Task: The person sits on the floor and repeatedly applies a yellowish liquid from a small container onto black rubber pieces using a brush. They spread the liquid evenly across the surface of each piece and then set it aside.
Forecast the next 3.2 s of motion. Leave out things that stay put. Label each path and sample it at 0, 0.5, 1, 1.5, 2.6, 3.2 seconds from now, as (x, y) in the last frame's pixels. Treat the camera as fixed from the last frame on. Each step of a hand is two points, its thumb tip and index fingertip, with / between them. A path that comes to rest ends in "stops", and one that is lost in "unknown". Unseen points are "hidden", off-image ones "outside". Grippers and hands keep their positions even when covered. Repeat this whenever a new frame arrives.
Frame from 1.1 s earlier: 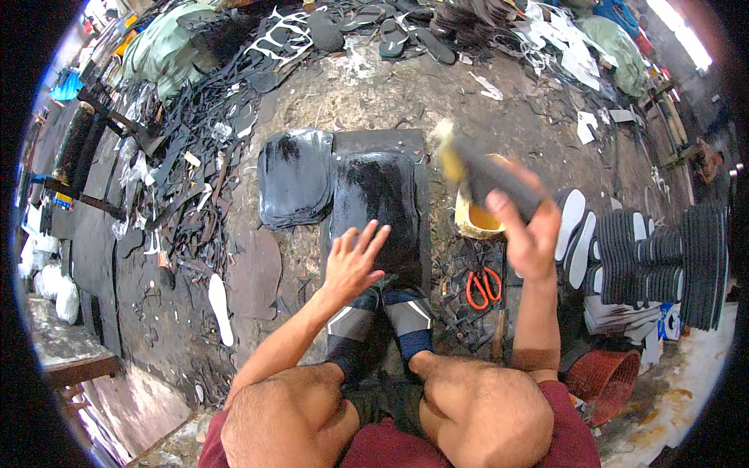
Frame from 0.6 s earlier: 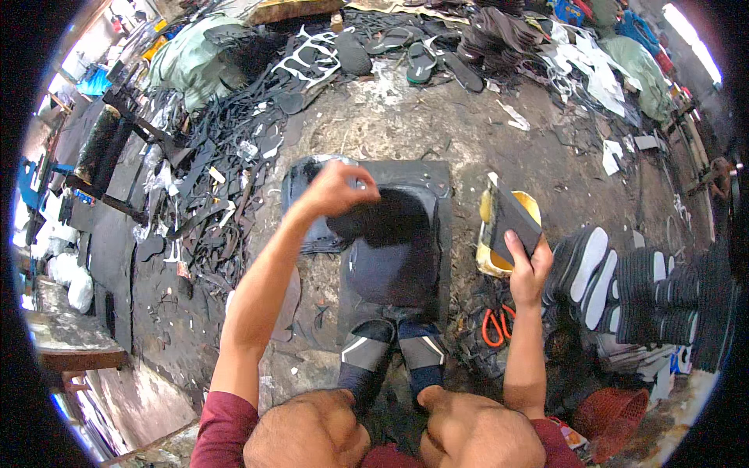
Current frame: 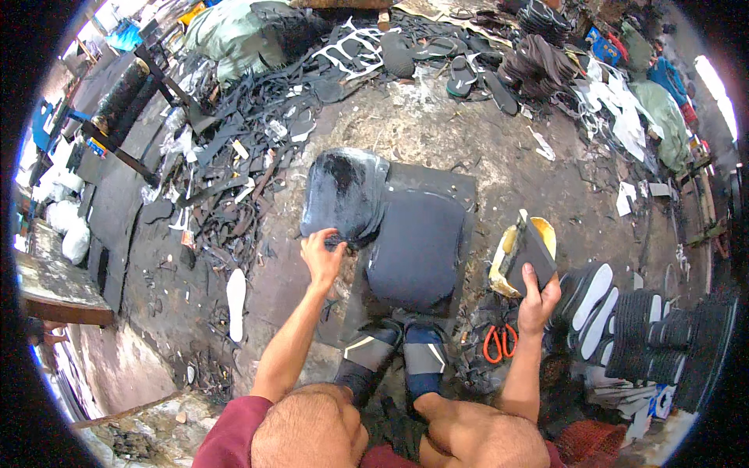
flat dark glue spreader: (529, 254) (430, 203) (400, 215) (395, 288) (448, 258) (440, 258)
left hand: (341, 246)/(334, 235) (399, 314)/(410, 294) (406, 305)/(418, 283) (435, 369)/(452, 355) (404, 311)/(418, 294) (402, 301)/(419, 278)
right hand: (526, 265)/(533, 251) (434, 215)/(444, 195) (410, 218)/(393, 208) (392, 307)/(382, 297) (468, 262)/(455, 246) (454, 271)/(452, 256)

